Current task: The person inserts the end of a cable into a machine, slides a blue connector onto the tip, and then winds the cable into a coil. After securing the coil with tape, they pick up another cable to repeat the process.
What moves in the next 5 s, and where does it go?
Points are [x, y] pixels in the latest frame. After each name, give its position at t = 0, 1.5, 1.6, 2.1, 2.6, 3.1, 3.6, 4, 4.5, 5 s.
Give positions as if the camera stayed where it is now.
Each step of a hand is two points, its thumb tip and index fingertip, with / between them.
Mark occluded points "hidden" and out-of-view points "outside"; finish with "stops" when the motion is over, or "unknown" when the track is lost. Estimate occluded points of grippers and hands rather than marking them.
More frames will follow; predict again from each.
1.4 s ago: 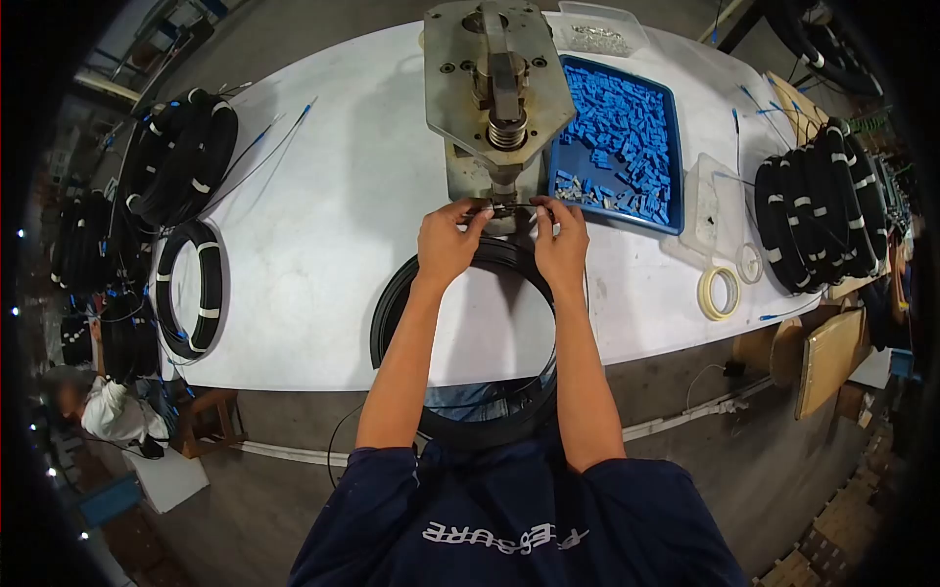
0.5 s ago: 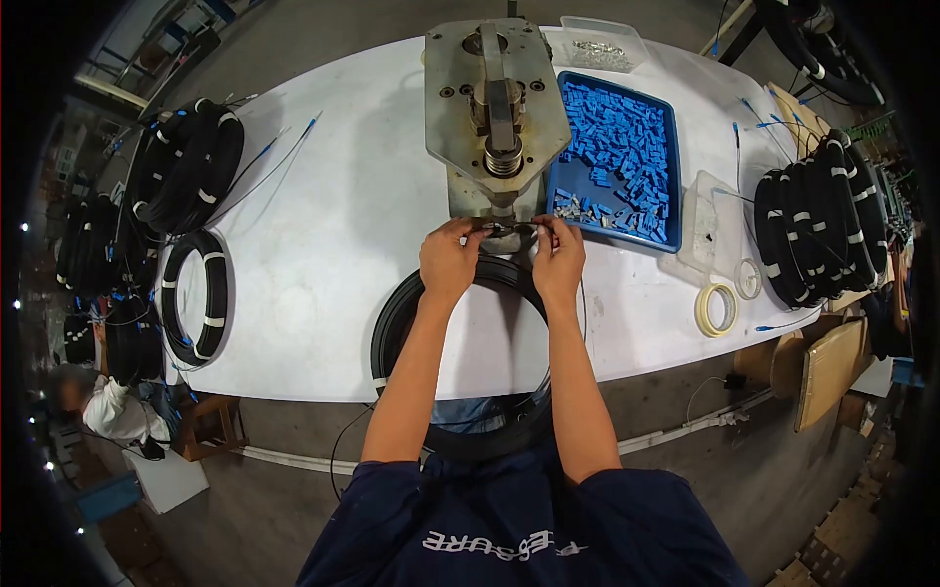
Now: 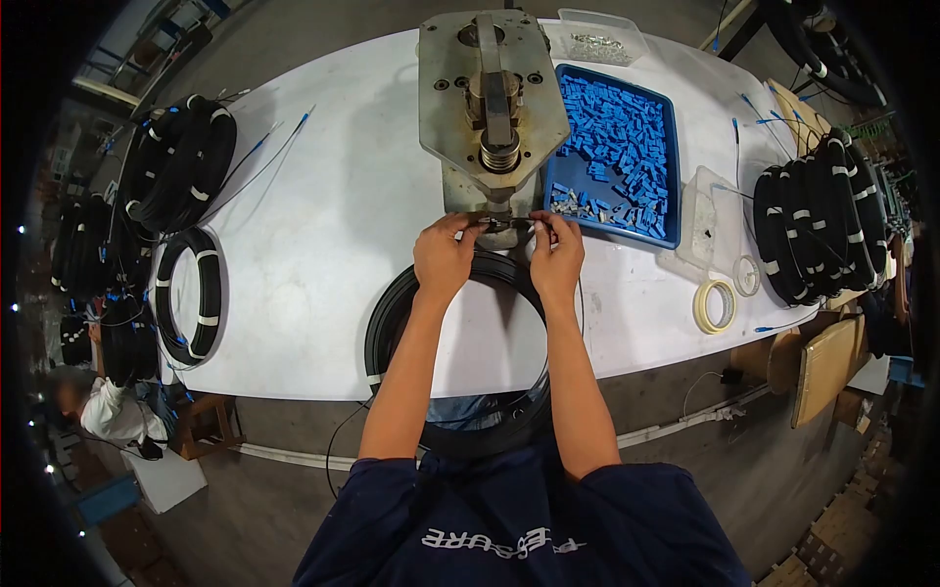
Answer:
right hand: [539, 225]/[535, 216] [539, 227]/[535, 216] [539, 227]/[534, 217] [539, 226]/[534, 215] [539, 228]/[533, 217] [538, 228]/[532, 217] [540, 227]/[535, 216] [530, 230]/[528, 212] [523, 234]/[523, 225] [518, 228]/[519, 220]

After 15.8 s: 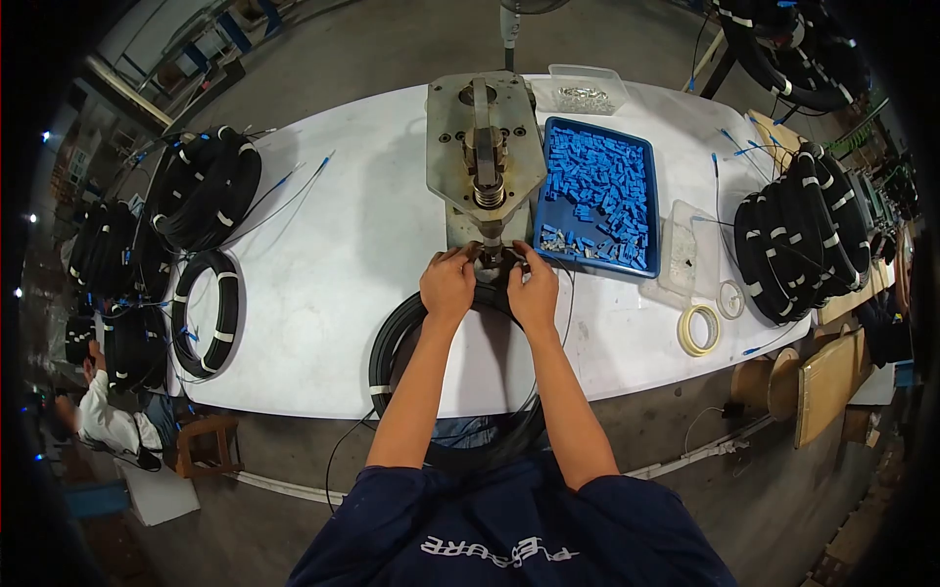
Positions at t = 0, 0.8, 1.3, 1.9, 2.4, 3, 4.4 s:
left hand: [468, 262]/[475, 247] [467, 258]/[473, 241] [469, 259]/[472, 243] [469, 258]/[473, 244] [468, 259]/[473, 244] [471, 256]/[472, 245] [541, 269]/[541, 256]
right hand: [519, 267]/[517, 243] [517, 265]/[517, 241] [517, 264]/[518, 241] [516, 265]/[518, 242] [516, 265]/[518, 243] [516, 265]/[519, 243] [561, 256]/[558, 254]

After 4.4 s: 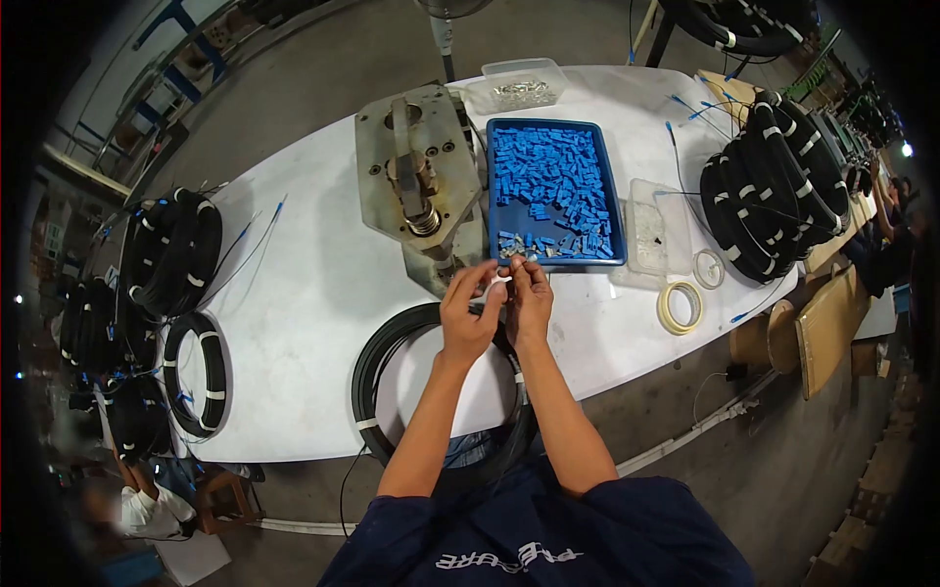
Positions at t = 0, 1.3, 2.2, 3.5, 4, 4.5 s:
small blue connector: hidden [533, 241] [534, 253] [533, 267] [535, 263] [546, 253]
left hand: [497, 283]/[495, 269] [523, 260]/[529, 265] [524, 267]/[529, 266] [521, 273]/[524, 262] [525, 278]/[525, 264] [527, 277]/[525, 273]
right hand: [518, 263]/[515, 261] [540, 238]/[540, 230] [535, 264]/[537, 247] [531, 275]/[537, 264] [534, 271]/[541, 260] [541, 261]/[549, 242]

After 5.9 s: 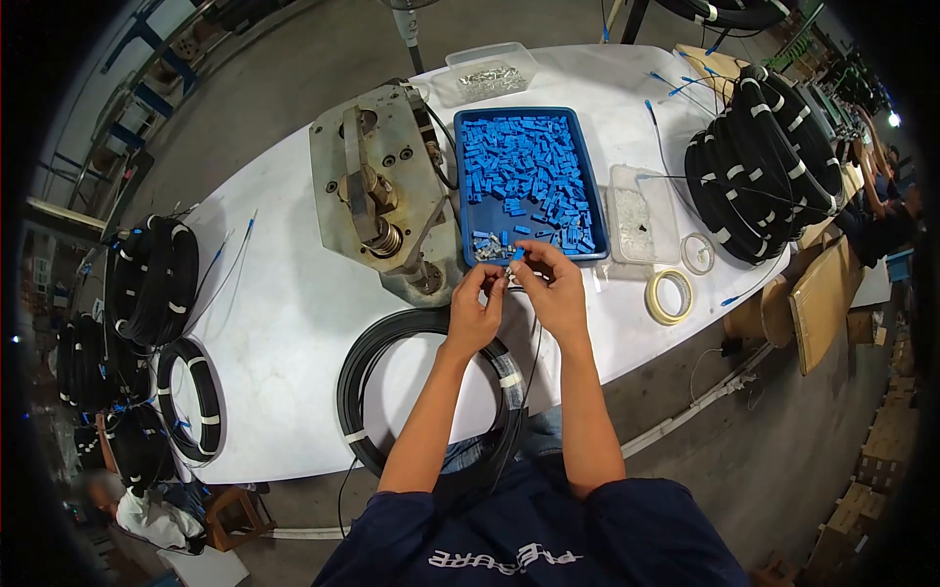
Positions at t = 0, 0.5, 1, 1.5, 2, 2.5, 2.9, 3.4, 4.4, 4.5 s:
small blue connector: [519, 254] [519, 254] [520, 253] [511, 264] [501, 275] [505, 275] stops
right hand: [512, 266]/[518, 245] [518, 260]/[520, 246] [522, 259]/[523, 242] [516, 272]/[516, 251] [507, 280]/[505, 267] [512, 282]/[512, 266] stops

